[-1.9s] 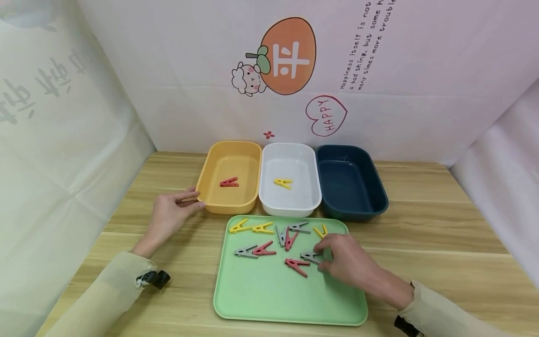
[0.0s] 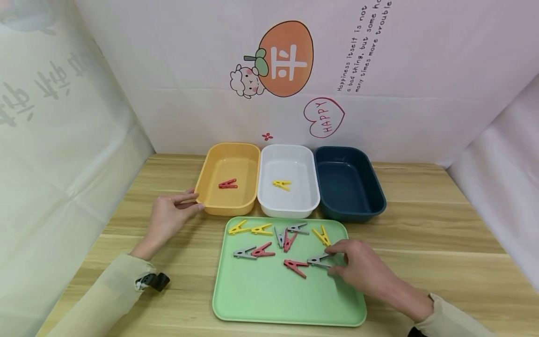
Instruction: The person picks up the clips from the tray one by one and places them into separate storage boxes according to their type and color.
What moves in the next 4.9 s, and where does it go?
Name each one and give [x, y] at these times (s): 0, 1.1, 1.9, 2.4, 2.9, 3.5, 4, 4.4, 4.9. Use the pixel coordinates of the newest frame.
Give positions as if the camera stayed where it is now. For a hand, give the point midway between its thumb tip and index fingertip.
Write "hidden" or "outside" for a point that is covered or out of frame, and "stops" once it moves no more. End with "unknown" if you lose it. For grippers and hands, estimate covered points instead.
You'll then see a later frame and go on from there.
gray clip: [318, 261] [318, 237] [341, 189] [341, 172] [340, 168] [338, 173] [336, 180] [337, 186] [337, 186]
right hand: [331, 263] [334, 236] [358, 190] [356, 173] [353, 168] [350, 173] [347, 179] [351, 178] [353, 188]

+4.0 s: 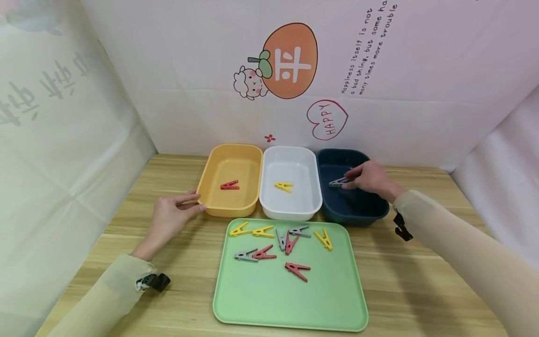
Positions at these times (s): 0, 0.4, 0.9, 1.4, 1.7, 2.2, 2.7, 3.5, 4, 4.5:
right hand: [350, 181] [353, 180] [356, 191] [377, 193] [380, 198] [371, 211] [351, 230] [309, 270] [308, 278] [314, 274]

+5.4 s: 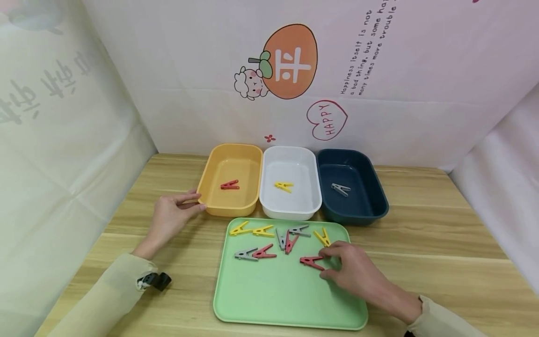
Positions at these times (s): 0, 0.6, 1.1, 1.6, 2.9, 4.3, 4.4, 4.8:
red clip: [312, 262] [313, 263] [314, 264] [312, 254] [280, 189] [240, 168] [239, 168] [230, 174]
right hand: [324, 267] [325, 265] [325, 263] [324, 255] [296, 189] [251, 167] [249, 167] [240, 174]

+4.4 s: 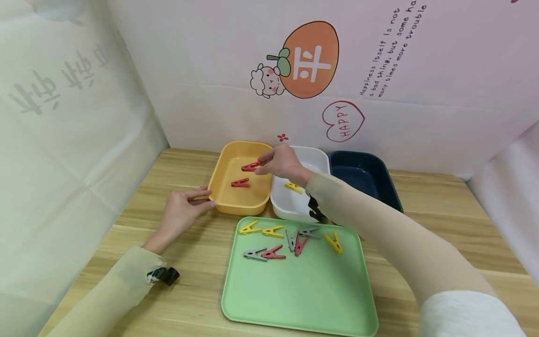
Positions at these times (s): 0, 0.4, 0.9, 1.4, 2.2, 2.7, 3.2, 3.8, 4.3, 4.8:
red clip: [251, 167] [242, 173] [237, 178] [239, 191] stops
right hand: [261, 167] [252, 173] [246, 178] [248, 176] [293, 203] [332, 234] [341, 251] [318, 263] [292, 260] [285, 263]

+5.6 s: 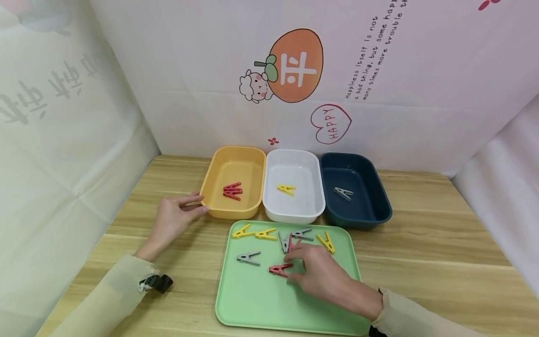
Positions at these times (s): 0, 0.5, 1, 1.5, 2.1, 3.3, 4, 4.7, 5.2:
red clip: [280, 270] [286, 271] [298, 274] [306, 272] [310, 271] [310, 274] [301, 245] [275, 205] [260, 183]
right hand: [290, 272] [296, 278] [309, 280] [317, 278] [323, 276] [322, 276] [315, 246] [290, 205] [273, 183]

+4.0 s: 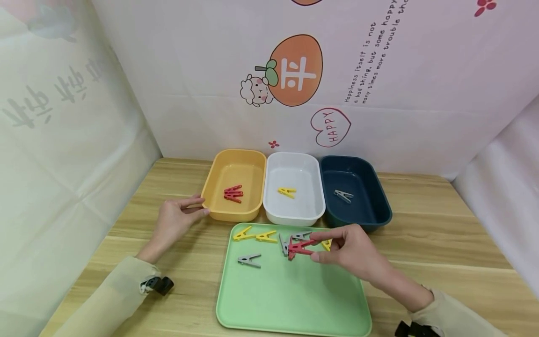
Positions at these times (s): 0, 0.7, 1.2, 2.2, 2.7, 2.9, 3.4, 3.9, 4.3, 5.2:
red clip: [302, 247] [275, 207] [261, 185] [242, 171] [238, 172] [237, 173] [236, 174] [238, 173] [240, 172] [244, 171]
right hand: [315, 247] [290, 207] [274, 185] [253, 171] [248, 171] [247, 172] [246, 173] [248, 172] [249, 172] [262, 189]

